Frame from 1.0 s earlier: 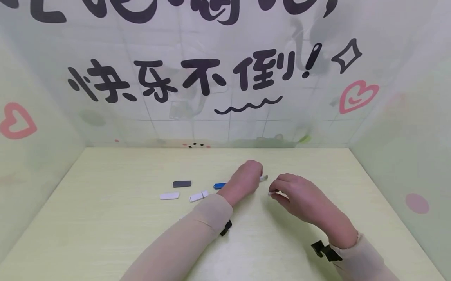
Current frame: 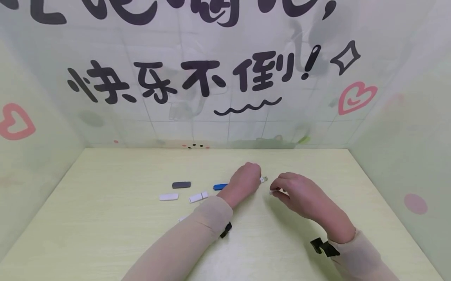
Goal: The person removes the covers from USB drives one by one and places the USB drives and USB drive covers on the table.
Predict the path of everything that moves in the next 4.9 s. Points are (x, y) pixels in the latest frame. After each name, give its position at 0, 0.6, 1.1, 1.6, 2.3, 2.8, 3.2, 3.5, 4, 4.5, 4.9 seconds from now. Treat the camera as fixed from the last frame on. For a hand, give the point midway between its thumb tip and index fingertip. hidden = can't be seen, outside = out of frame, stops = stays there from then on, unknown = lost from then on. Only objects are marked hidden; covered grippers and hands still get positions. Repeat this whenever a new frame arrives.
white USB cap: (271, 193) (271, 187) (271, 183) (268, 183) (268, 184) (268, 184) hidden hidden hidden hidden hidden
left hand: (252, 181) (250, 176) (235, 183) (215, 192) (200, 194) (200, 192) (207, 185) (211, 182) (215, 185) stops
right hand: (267, 194) (266, 189) (267, 185) (263, 184) (261, 183) (260, 181) (251, 185) (247, 187) (245, 192) (245, 193) unknown

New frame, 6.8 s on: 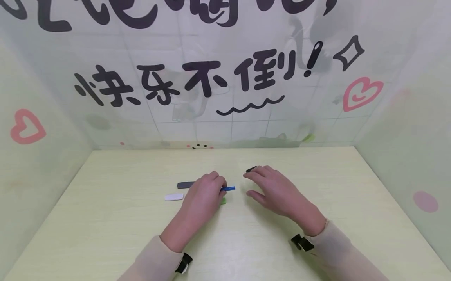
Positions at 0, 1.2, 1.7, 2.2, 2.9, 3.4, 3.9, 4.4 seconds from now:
blue USB drive: (227, 189) (233, 191) stops
right hand: (239, 185) (232, 191) (232, 193) stops

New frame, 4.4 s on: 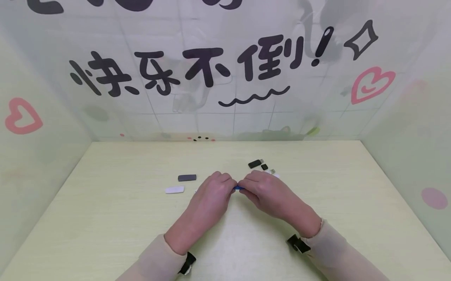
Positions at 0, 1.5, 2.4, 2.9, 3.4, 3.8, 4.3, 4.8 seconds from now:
blue USB cap: (242, 188) (241, 188) (241, 189) (241, 189) (242, 188) (245, 187) (249, 183) (258, 179)
right hand: (233, 190) (234, 191) (234, 191) (235, 191) (235, 190) (236, 189) (240, 186) (250, 183)

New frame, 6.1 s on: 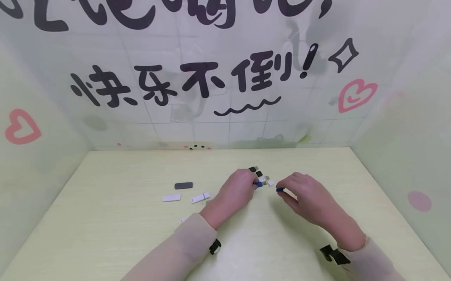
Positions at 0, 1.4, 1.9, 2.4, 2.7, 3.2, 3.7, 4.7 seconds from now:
blue USB drive: (259, 184) (276, 186) (275, 189) stops
left hand: (251, 187) (266, 189) (266, 190) (257, 182) (245, 180) (221, 179) (208, 181) (202, 181)

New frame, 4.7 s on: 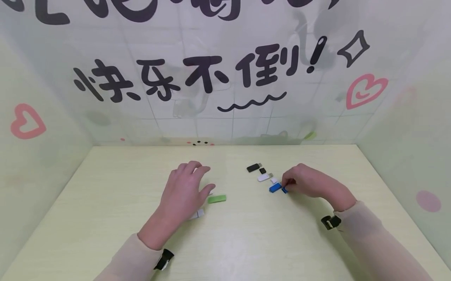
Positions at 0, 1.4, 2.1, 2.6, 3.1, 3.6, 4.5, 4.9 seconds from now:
dark gray USB drive: (187, 183) (187, 183) (190, 182) (190, 183) (199, 178) (216, 181) (234, 186) (235, 186)
left hand: (205, 178) (182, 176) (180, 182) (180, 184) (188, 181) (204, 184) (223, 187) (224, 187)
right hand: (278, 190) (260, 185) (256, 189) (254, 190) (249, 187) (242, 183) (231, 186) (231, 188)

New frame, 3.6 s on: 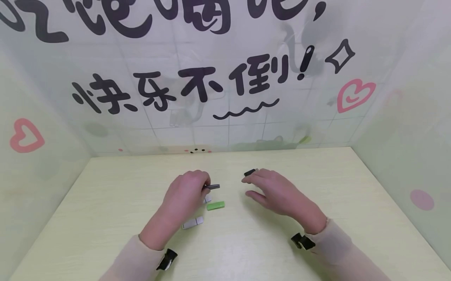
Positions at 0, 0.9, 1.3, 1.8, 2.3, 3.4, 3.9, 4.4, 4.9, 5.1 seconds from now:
dark gray USB drive: (213, 187) (230, 191) stops
left hand: (202, 190) (220, 193) stops
right hand: (239, 188) (228, 191) (229, 193) (227, 194) (226, 194) (227, 198) unknown

